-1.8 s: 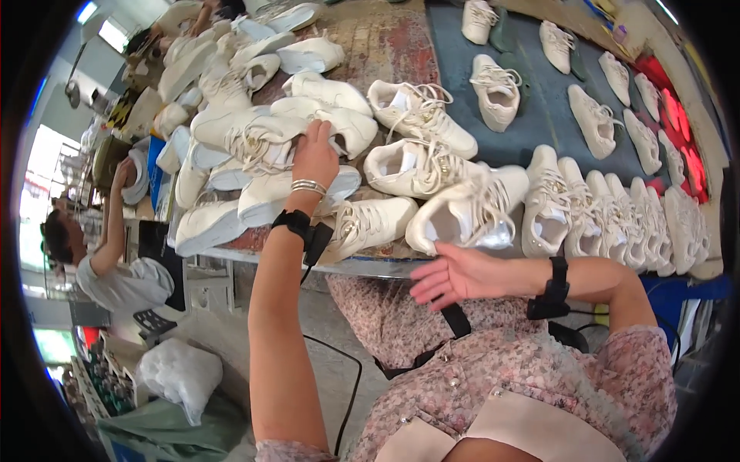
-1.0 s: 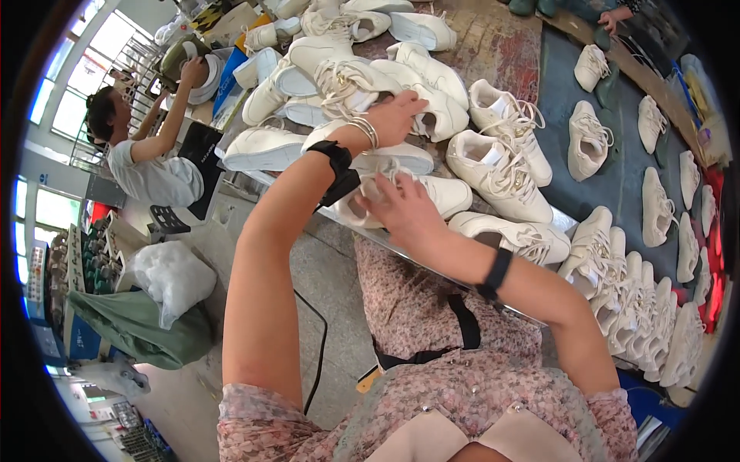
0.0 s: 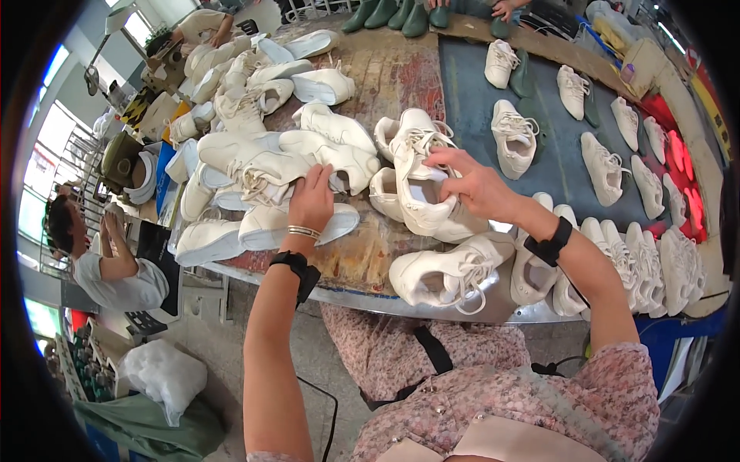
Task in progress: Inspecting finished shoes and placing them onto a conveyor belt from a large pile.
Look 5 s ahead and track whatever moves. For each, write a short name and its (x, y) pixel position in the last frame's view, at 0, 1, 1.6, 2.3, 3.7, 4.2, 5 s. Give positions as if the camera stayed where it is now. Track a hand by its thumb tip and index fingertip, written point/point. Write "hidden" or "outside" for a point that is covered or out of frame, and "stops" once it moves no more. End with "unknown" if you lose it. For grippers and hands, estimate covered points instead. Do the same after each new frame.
cream lace-up sneaker: (422, 171) (424, 172) (424, 172) (424, 172) (635, 244) (642, 266) (653, 268)
cream lace-up sneaker: (451, 273) (478, 298) (500, 207) (491, 197) hidden hidden hidden
left hand: (326, 188)/(329, 167) (319, 191)/(326, 167) (306, 190)/(312, 168) (322, 191)/(327, 167) (309, 191)/(314, 167) (304, 191)/(309, 167) (315, 191)/(320, 167)
right hand: (456, 198)/(452, 199) (476, 327)/(452, 310) (454, 233)/(454, 228) (478, 223)/(497, 217) (656, 266)/(667, 274) (658, 289)/(665, 290) (526, 248)/(527, 218)

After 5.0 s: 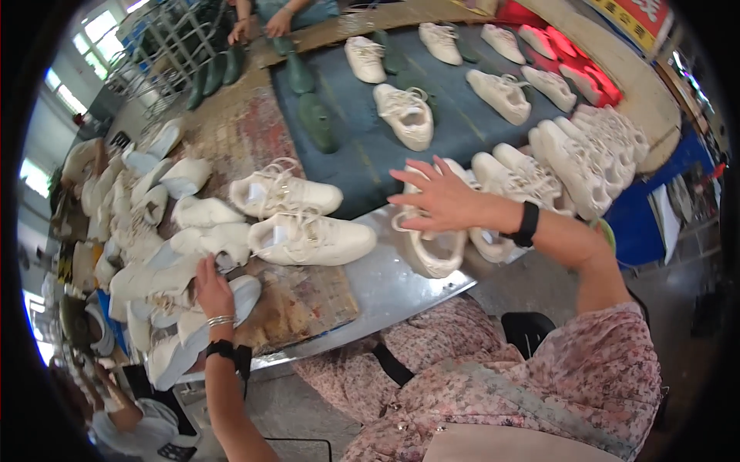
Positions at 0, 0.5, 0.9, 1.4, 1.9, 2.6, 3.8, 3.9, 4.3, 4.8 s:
cream lace-up sneaker: (286, 193) (286, 193) (295, 188) (302, 193) (308, 75) (324, 74) stops
cream lace-up sneaker: (156, 281) (159, 280) (161, 273) (170, 281) (180, 302) (197, 284) (182, 282) (184, 280) (196, 271) (200, 268)
cream lace-up sneaker: hidden (132, 233) (132, 233) (132, 233) (132, 233) (135, 240) (277, 157) (270, 174) (253, 190) (253, 190)
left hand: (218, 278)/(210, 256) (224, 275)/(216, 254) (226, 274)/(217, 254) (232, 285)/(223, 262) (241, 298)/(239, 287) (250, 289)/(245, 266) (239, 281)/(236, 271) (240, 279)/(237, 271) (250, 280)/(243, 265) (240, 268)/(226, 256)
right hand: (412, 230)/(399, 201) (438, 233)/(432, 217) (324, 207)/(300, 175) (317, 204)/(313, 181) (301, 84)/(317, 91) (162, 207)/(161, 191) (307, 164)/(319, 170) (301, 166)/(316, 172) (177, 206)/(189, 201) (146, 267)/(138, 260)

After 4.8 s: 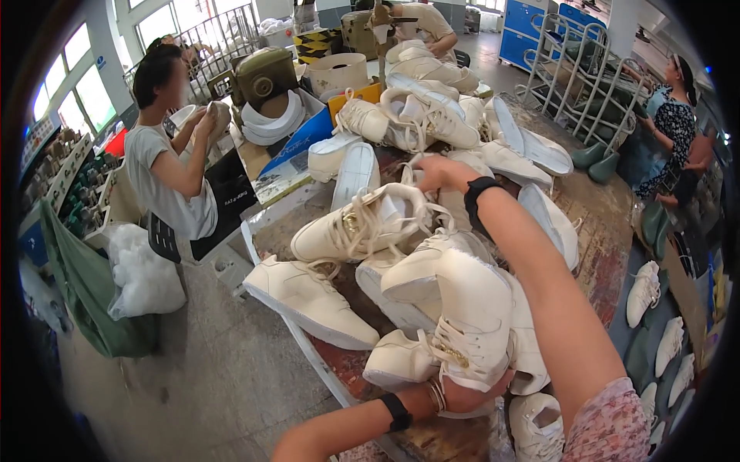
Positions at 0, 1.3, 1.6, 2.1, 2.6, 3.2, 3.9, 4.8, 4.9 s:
cream lace-up sneaker: (472, 318) (408, 294) (413, 294) (424, 295) (445, 298) (445, 296) (477, 289) (450, 297) (453, 300)
cream lace-up sneaker: (419, 176) (628, 370) (619, 368) (632, 375) (630, 385) (642, 417) stops
left hand: (498, 384)/(509, 365) (443, 367)/(460, 357) (447, 365)/(465, 354) (456, 366)/(473, 357) (472, 365)/(484, 359) (474, 371)/(484, 364) (507, 378)/(499, 373) (489, 369)/(485, 364) (493, 371)/(490, 366)
right hand: (414, 197)/(411, 173) (626, 398)/(627, 394) (628, 379)/(639, 373) (619, 383)/(645, 364) (594, 404)/(614, 375) (568, 341)/(571, 325) (579, 335)/(581, 322) (574, 336)/(576, 323) (575, 339)/(578, 328)

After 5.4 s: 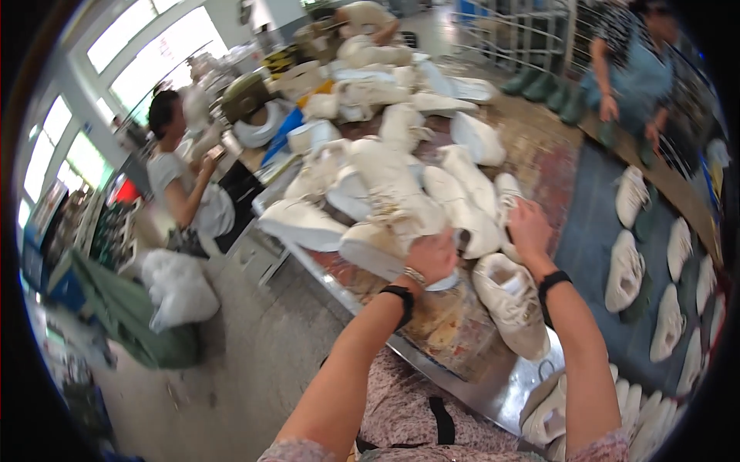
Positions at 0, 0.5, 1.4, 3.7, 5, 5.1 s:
cream lace-up sneaker: (395, 194) (392, 195) (386, 194) (377, 197) (367, 213) (366, 213)
cream lace-up sneaker: (510, 213) (507, 212) (501, 211) (518, 214) (545, 162) (544, 159)
left hand: (452, 254)/(448, 250) (451, 252)/(444, 252) (446, 252)/(440, 249) (440, 248)/(436, 245) (435, 263)/(437, 254) (434, 263)/(436, 254)
right hand: (517, 210)/(518, 200) (513, 210)/(514, 201) (506, 209)/(506, 199) (506, 210)/(508, 203) (525, 174)/(549, 154) (522, 174)/(544, 150)

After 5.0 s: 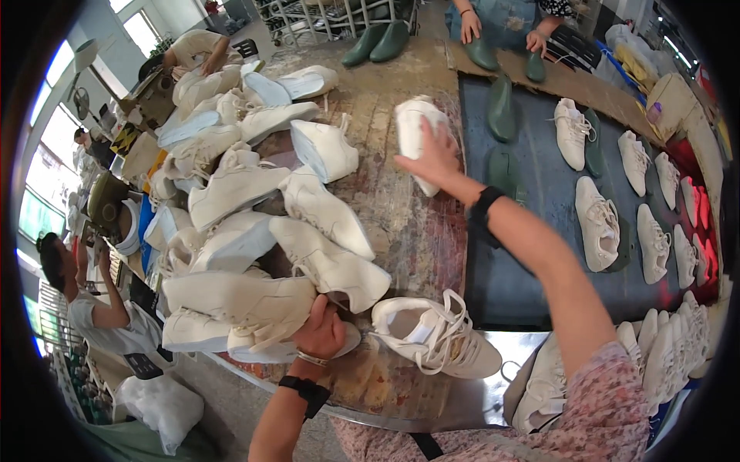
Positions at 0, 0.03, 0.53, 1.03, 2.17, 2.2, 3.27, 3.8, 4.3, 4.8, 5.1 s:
cream lace-up sneaker: (240, 303) (239, 304) (243, 318) (269, 286) (269, 277) (270, 278) (276, 271) (265, 276) (274, 291) (267, 270) (267, 271)
cream lace-up sneaker: (422, 141) (418, 139) (483, 104) (515, 128) stops
cream lace-up sneaker: (235, 194) (235, 194) (235, 194) (224, 200) (517, 231) stops
cream lace-up sneaker: (202, 150) (202, 150) (202, 150) (202, 150) (202, 150) (202, 150) (298, 175) (379, 386) (384, 395) stops
cream lace-up sneaker: (324, 150) (324, 150) (324, 150) (324, 150) (324, 150) (324, 150) (324, 150) (324, 150) (329, 147) (476, 286) (486, 284)
left hand: (338, 318)/(336, 306) (337, 319)/(335, 308) (339, 324)/(343, 311) (351, 314)/(346, 310) (354, 308)/(350, 303) (357, 310)/(352, 302) (361, 306)/(355, 302) (354, 305)/(349, 304) (360, 312)/(357, 307) (352, 303)/(348, 302) (350, 305)/(344, 303)
right hand: (406, 158)/(429, 120) (401, 159)/(420, 118) (482, 131)/(481, 107) (230, 195)/(233, 165) (401, 208)/(393, 189) (365, 197)/(355, 178) (366, 183)/(340, 129) (419, 371)/(388, 348) (344, 160)/(361, 158) (494, 333)/(508, 297) (487, 351)/(496, 325)

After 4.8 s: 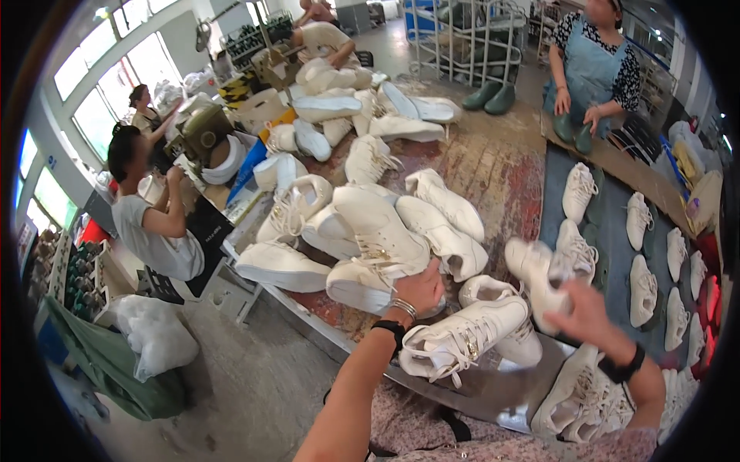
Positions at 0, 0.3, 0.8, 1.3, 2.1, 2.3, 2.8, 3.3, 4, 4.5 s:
cream lace-up sneaker: (379, 234) (381, 234) (398, 249) (425, 281) (388, 238) (387, 240) (417, 253) (432, 258) (374, 218) (368, 215)
cream lace-up sneaker: (540, 283) (542, 292) (571, 311) (571, 311) (571, 311) (571, 311) (571, 311) hidden hidden hidden
cream lace-up sneaker: (327, 107) (327, 107) (327, 107) (327, 117) (424, 172) (487, 198) (494, 324) stops
cream lace-up sneaker: hidden hidden hidden hidden (321, 112) (321, 112) (321, 112) (338, 114) (599, 314) (480, 264)
left hand: (440, 281)/(435, 281) (438, 282)/(433, 280) (450, 295)/(448, 282) (457, 306)/(460, 288) (448, 287)/(447, 274) (450, 286)/(448, 274) (454, 297)/(456, 277) (460, 298)/(462, 279) (435, 275)/(432, 271) (426, 288)/(427, 271)
right hand: (549, 315)/(562, 290) (537, 336)/(544, 322) (427, 155)/(435, 151) (373, 134)/(381, 128) (507, 165)/(506, 174) (576, 224)/(572, 235) (406, 155)/(407, 154) (362, 112)/(369, 118) (644, 348)/(618, 356) (535, 257)/(520, 266)

